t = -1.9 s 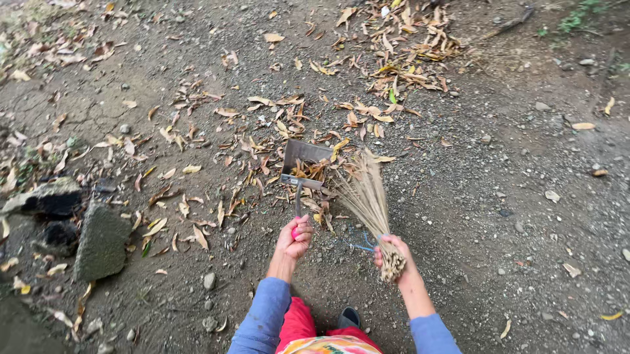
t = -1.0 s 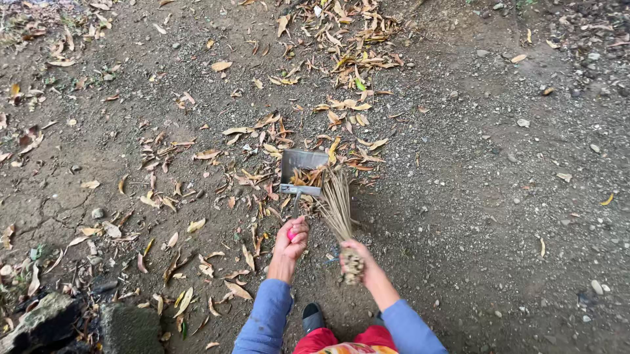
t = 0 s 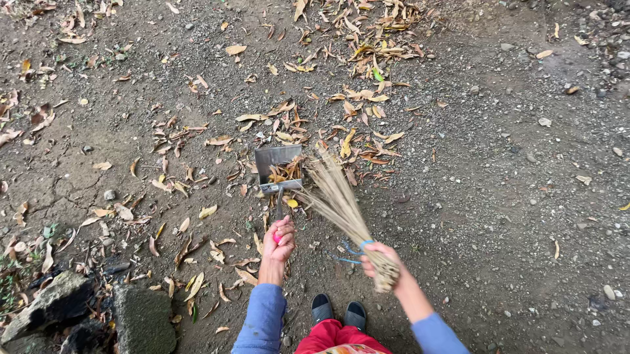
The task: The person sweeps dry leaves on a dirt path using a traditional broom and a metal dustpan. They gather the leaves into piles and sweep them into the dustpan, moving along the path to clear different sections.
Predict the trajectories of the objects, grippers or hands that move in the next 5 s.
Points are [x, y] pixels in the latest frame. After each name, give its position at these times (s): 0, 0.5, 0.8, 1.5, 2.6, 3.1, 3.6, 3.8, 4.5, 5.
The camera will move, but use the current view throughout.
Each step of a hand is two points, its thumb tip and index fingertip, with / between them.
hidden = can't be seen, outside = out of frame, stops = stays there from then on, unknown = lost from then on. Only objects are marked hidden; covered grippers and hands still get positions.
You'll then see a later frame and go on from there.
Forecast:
stick broom: [348, 218] [401, 219] [365, 201] [373, 176] [382, 147] [441, 137] [362, 127] [398, 128] [364, 113] [449, 122]
metal dustpan with pink grip: [280, 169] [294, 161] [311, 158] [314, 134] [328, 117] [320, 97] [314, 83] [307, 77] [306, 72] [356, 68]
left hand: [283, 219]/[279, 224] [291, 208]/[291, 213] [305, 202]/[304, 204] [314, 182]/[309, 187] [324, 160]/[324, 161] [313, 135]/[311, 138] [306, 121]/[305, 123] [301, 116]/[296, 119] [308, 107]/[303, 111] [348, 99]/[349, 100]
right hand: [367, 248]/[362, 247] [384, 226]/[384, 232] [380, 228]/[377, 231] [370, 196]/[370, 203] [400, 170]/[397, 176] [417, 158]/[419, 164] [384, 158]/[382, 165] [395, 156]/[399, 156] [383, 143]/[382, 150] [429, 132]/[430, 137]

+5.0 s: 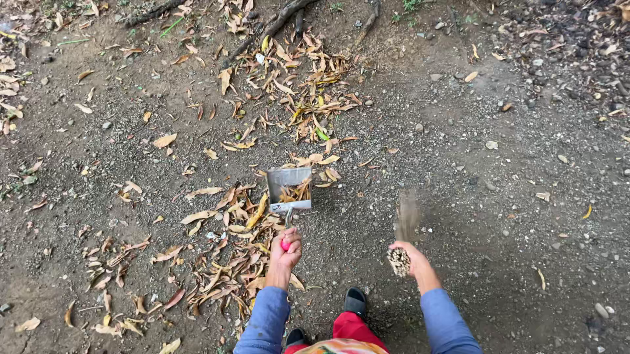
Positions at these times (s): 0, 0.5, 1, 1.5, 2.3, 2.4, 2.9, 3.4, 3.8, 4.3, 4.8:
stick broom: [405, 228] [412, 190] [351, 197] [395, 159] [351, 148] [358, 140] [310, 147] [402, 118] [380, 116] [394, 106] [381, 80]
metal dustpan with pink grip: [289, 190] [306, 177] [293, 182] [280, 168] [229, 137] [228, 140] [253, 136] [294, 113] [313, 103] [308, 100] [296, 93]
left hand: [290, 227]/[291, 229] [308, 218]/[309, 219] [299, 224]/[300, 225] [284, 200]/[287, 198] [240, 174]/[237, 180] [239, 175]/[236, 181] [258, 166]/[255, 170] [298, 145]/[296, 148] [316, 132]/[314, 135] [317, 128]/[314, 132] [297, 116]/[298, 116]
right hand: [387, 244]/[390, 249] [415, 226]/[416, 219] [356, 225]/[358, 224] [390, 190]/[392, 191] [359, 177]/[362, 176] [348, 170]/[355, 170] [335, 168]/[336, 174] [386, 143]/[387, 149] [408, 134]/[408, 141] [388, 121]/[389, 126] [390, 104]/[391, 106]

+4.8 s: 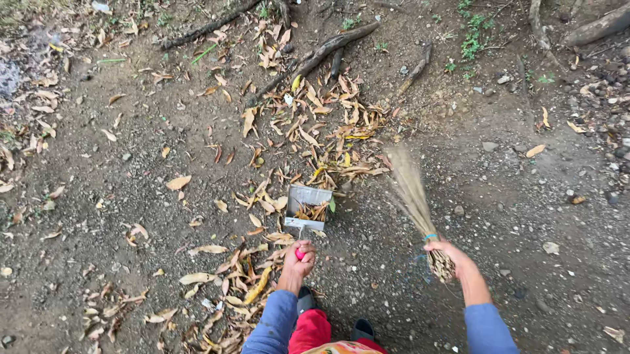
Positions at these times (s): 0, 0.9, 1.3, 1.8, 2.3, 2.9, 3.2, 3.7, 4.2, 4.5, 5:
stick broom: [417, 208] [345, 196] [299, 211] [390, 175] [361, 165] [428, 131] [374, 146] [445, 115] [366, 131] [404, 109] [333, 126]
metal dustpan with pink grip: [308, 207] [247, 188] [247, 178] [257, 164] [299, 156] [315, 141] [325, 138] [316, 132] [316, 124] [304, 114] [287, 103]
left hand: [305, 238]/[306, 239] [260, 214]/[256, 219] [255, 211]/[251, 216] [267, 199]/[264, 203] [303, 187]/[300, 192] [325, 171]/[322, 175] [332, 166]/[329, 170] [329, 160]/[326, 165] [325, 153]/[322, 157] [312, 138]/[309, 142] [293, 130]/[290, 135]
right hand: [423, 246]/[425, 245] [362, 227]/[364, 224] [302, 236]/[306, 241] [392, 207]/[394, 207] [369, 186]/[370, 192] [414, 154]/[414, 162] [387, 169]/[387, 173] [438, 144]/[442, 141] [393, 154]/[388, 151] [412, 139]/[413, 132] [344, 149]/[345, 149]

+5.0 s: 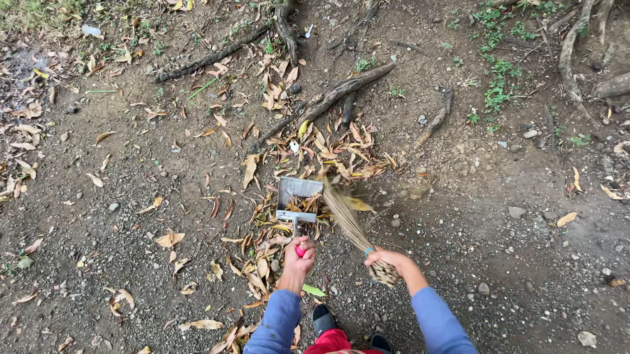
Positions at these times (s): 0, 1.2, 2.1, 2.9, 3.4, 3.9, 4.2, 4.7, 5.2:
stick broom: [352, 228] [404, 210] [438, 162] [383, 167] [427, 127] [400, 155] [443, 137] [390, 157] [368, 178]
metal dustpan with pink grip: [298, 200] [276, 181] [340, 159] [323, 166] [315, 162] [322, 166] [319, 164] [313, 166] [272, 171]
left hand: [305, 234]/[301, 240] [300, 214]/[296, 218] [353, 188]/[350, 193] [346, 193]/[344, 196] [340, 196]/[337, 202] [344, 196]/[341, 201] [343, 194]/[341, 197] [333, 195]/[331, 201] [294, 201]/[293, 203]
right hand: [366, 263]/[365, 256] [435, 248]/[429, 234] [481, 187]/[466, 179] [418, 187]/[403, 185] [430, 159]/[428, 142] [448, 173]/[432, 161] [446, 175]/[446, 162] [428, 177]/[422, 181] [356, 199]/[358, 203]

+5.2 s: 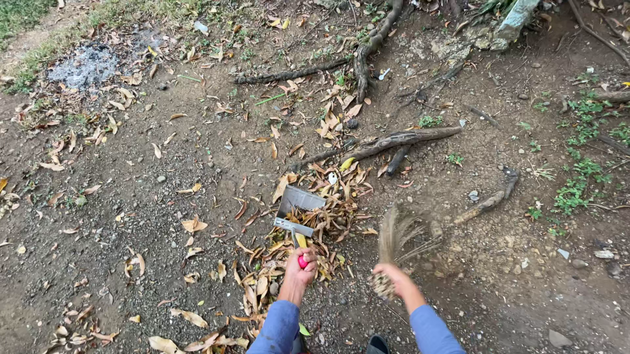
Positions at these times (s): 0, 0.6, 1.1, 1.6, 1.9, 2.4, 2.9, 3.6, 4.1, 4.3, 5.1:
stick broom: [390, 251] [372, 248] [298, 249] [399, 211] [418, 183] [391, 211] [393, 183] [380, 184] [314, 198] [351, 190] [330, 209]
metal dustpan with pink grip: [298, 209] [253, 203] [257, 206] [259, 188] [294, 184] [308, 184] [298, 184] [277, 193] [254, 203] [242, 204] [235, 215]
left hand: [308, 246]/[307, 247] [266, 241]/[262, 244] [265, 242]/[260, 245] [277, 227]/[272, 231] [300, 221]/[297, 223] [319, 218]/[313, 220] [312, 219]/[307, 222] [297, 225]/[294, 231] [278, 237]/[276, 243] [274, 237]/[271, 242] [256, 253]/[252, 257]
right hand: [370, 267]/[371, 273] [386, 287]/[388, 277] [312, 281]/[317, 284] [400, 255]/[411, 237] [401, 212]/[411, 203] [423, 243]/[420, 231] [386, 221]/[391, 208] [372, 225]/[383, 200] [352, 225]/[346, 212] [361, 229]/[363, 210] [340, 257]/[350, 231]

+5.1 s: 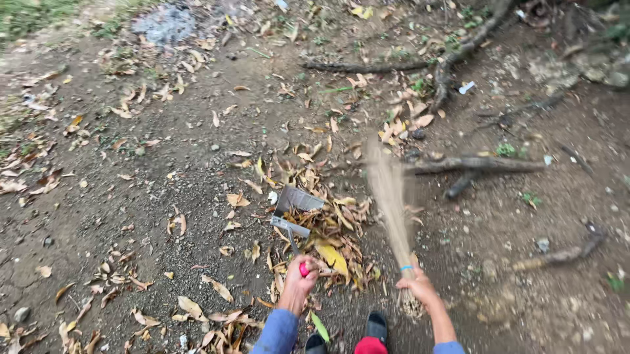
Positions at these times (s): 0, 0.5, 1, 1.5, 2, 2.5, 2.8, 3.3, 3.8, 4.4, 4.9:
stick broom: [396, 228] [379, 254] [410, 281] [364, 270] [333, 247] [364, 236] [342, 233] [323, 248] outside [334, 335] outside
metal dustpan with pink grip: [296, 210] [308, 224] [309, 234] [302, 224] [271, 226] [253, 235] [261, 237] [234, 285] outside outside outside
left hand: [310, 256]/[305, 258] [311, 274]/[307, 276] [320, 275]/[316, 279] [314, 271]/[309, 275] [286, 274]/[280, 279] [278, 272]/[274, 278] [291, 277]/[288, 284] [288, 323]/[288, 330] outside outside outside
right hand: [398, 283]/[412, 257] [376, 292]/[381, 276] [382, 310]/[396, 300] [380, 315]/[376, 311] [328, 267]/[329, 272] [362, 269]/[364, 262] [341, 252]/[343, 258] [347, 280]/[344, 283] outside [362, 330]/[365, 328] outside

